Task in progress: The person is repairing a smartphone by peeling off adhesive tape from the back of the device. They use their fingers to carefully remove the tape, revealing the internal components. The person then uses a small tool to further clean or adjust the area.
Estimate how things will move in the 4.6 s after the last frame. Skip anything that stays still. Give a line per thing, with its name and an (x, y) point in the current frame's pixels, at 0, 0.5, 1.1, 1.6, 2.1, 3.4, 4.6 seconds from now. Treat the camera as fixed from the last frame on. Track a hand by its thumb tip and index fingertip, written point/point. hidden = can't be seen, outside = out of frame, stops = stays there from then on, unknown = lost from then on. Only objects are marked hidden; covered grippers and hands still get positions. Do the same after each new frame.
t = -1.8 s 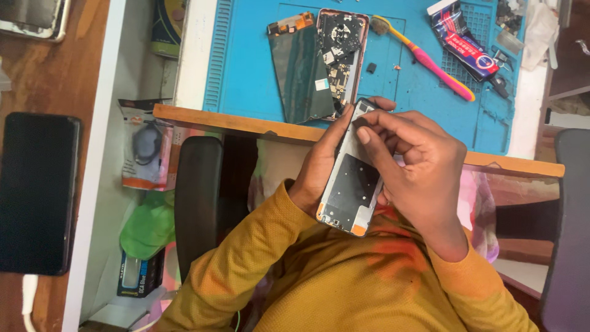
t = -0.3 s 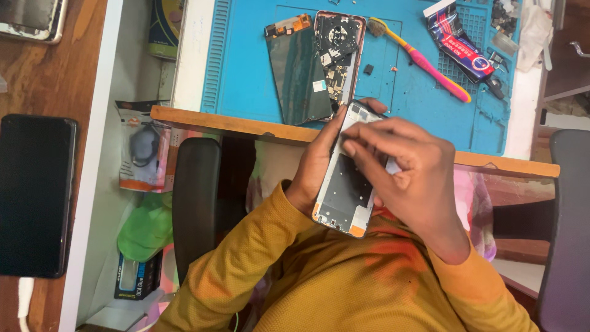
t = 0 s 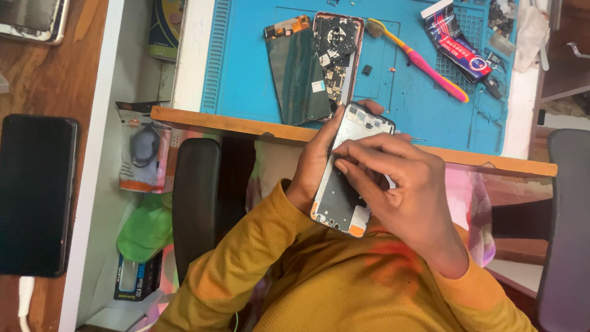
small dark scraping piece: (338, 158) (339, 160) (341, 160) (342, 160) hidden (332, 180) hidden
right hand: (344, 166)/(345, 149) (344, 168)/(344, 153) (343, 179)/(341, 166) (348, 169)/(348, 153) (343, 181)/(344, 164) (341, 189)/(340, 172) (337, 214)/(335, 196)

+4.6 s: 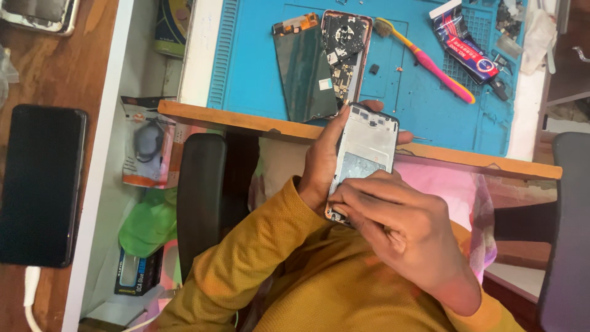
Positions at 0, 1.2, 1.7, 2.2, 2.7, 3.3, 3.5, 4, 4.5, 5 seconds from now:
small dark scraping piece: hidden (343, 181) (346, 188) (341, 195) (340, 192) (341, 195) (342, 197) (342, 199) hidden hidden
right hand: (346, 210)/(345, 191) (352, 190)/(351, 171) (354, 197)/(351, 180) (349, 201)/(347, 185) (348, 199)/(349, 180) (344, 212)/(344, 196) (349, 216)/(342, 199) (349, 207)/(350, 189) (348, 216)/(343, 201) (348, 215)/(342, 198)

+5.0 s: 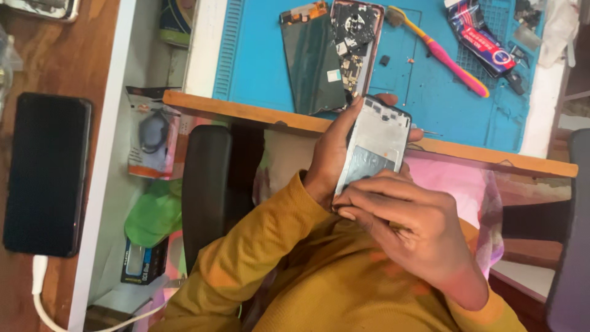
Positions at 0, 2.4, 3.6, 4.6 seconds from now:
silver and black phone frame: (372, 160) (375, 182) (400, 132) (396, 139)
left hand: (353, 99)/(392, 102) (374, 112)/(409, 89) (417, 181)/(392, 106) (406, 174)/(386, 112)

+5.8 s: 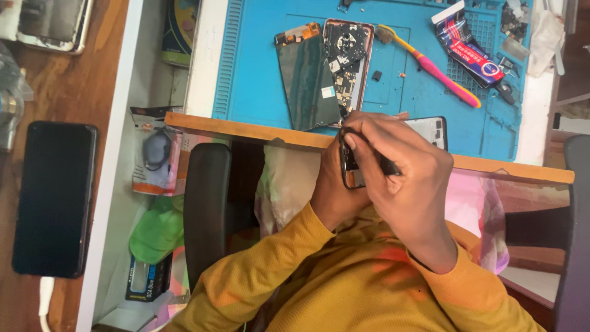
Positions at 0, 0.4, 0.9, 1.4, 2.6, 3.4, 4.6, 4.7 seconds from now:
silver and black phone frame: (393, 152) (396, 151) (395, 151) (398, 154) (371, 130) (366, 130) (355, 115) (355, 116)
left hand: (394, 172)/(376, 133) (395, 178)/(377, 132) (396, 174)/(375, 131) (400, 183)/(382, 142) (391, 163)/(362, 95) (389, 156)/(362, 99) (379, 139)/(355, 80) (379, 140)/(356, 80)
right hand: (353, 135)/(356, 122) (357, 141)/(358, 125) (355, 137)/(357, 119) (360, 144)/(359, 123) (421, 141)/(423, 128) (431, 135)/(431, 137) (424, 131)/(425, 132) (424, 129)/(424, 131)

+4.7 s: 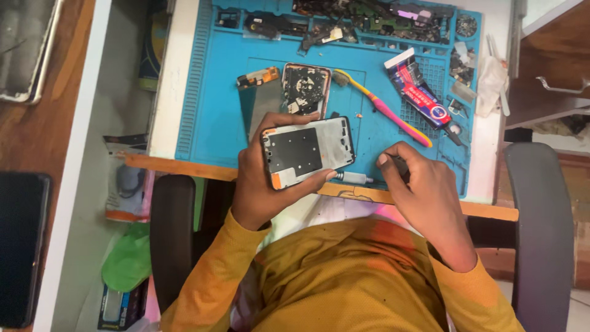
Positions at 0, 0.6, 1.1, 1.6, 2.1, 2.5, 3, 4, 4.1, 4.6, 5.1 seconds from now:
small dark scraping piece: hidden hidden hidden hidden hidden hidden hidden (408, 133) (408, 133) (408, 134) (428, 132)
right hand: (382, 158)/(385, 159) (382, 156)/(382, 157) (384, 153)/(383, 156) (384, 153)/(382, 155) (384, 154)/(383, 156) (388, 148)/(384, 152) (397, 141)/(390, 144) (405, 137)/(396, 136) (405, 137)/(396, 138) (404, 138)/(397, 137) (410, 137)/(412, 123)

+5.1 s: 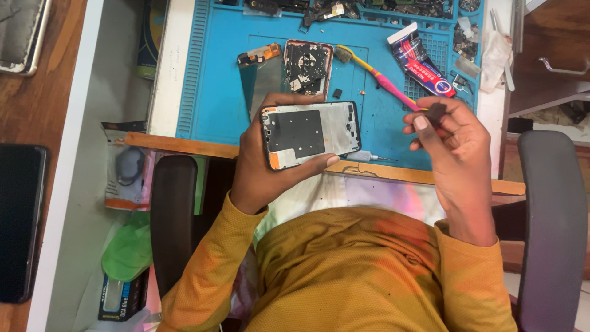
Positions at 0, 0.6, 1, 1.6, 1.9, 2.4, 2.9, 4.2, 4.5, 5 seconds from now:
silver and black phone frame: (311, 135) (312, 135) (319, 149) (332, 153) stops
small dark scraping piece: (435, 113) (413, 103) (300, 120) (300, 126) (294, 130) (290, 134) (298, 129) (304, 133) (299, 130) (297, 138)
left hand: (335, 159)/(310, 103) (337, 164)/(311, 101) (335, 182)/(314, 120) (346, 190)/(329, 129) (346, 190)/(326, 131) (343, 194)/(324, 138) (341, 197)/(328, 125) (343, 197)/(335, 140) (342, 195)/(334, 142) (340, 197)/(337, 145)
right hand: (416, 119)/(419, 104) (402, 109)/(398, 102) (309, 131)/(306, 108) (305, 137)/(306, 118) (300, 138)/(300, 117) (295, 139)/(296, 118) (302, 137)/(302, 119) (306, 140)/(304, 121) (304, 137)/(305, 117) (305, 142)/(302, 124)

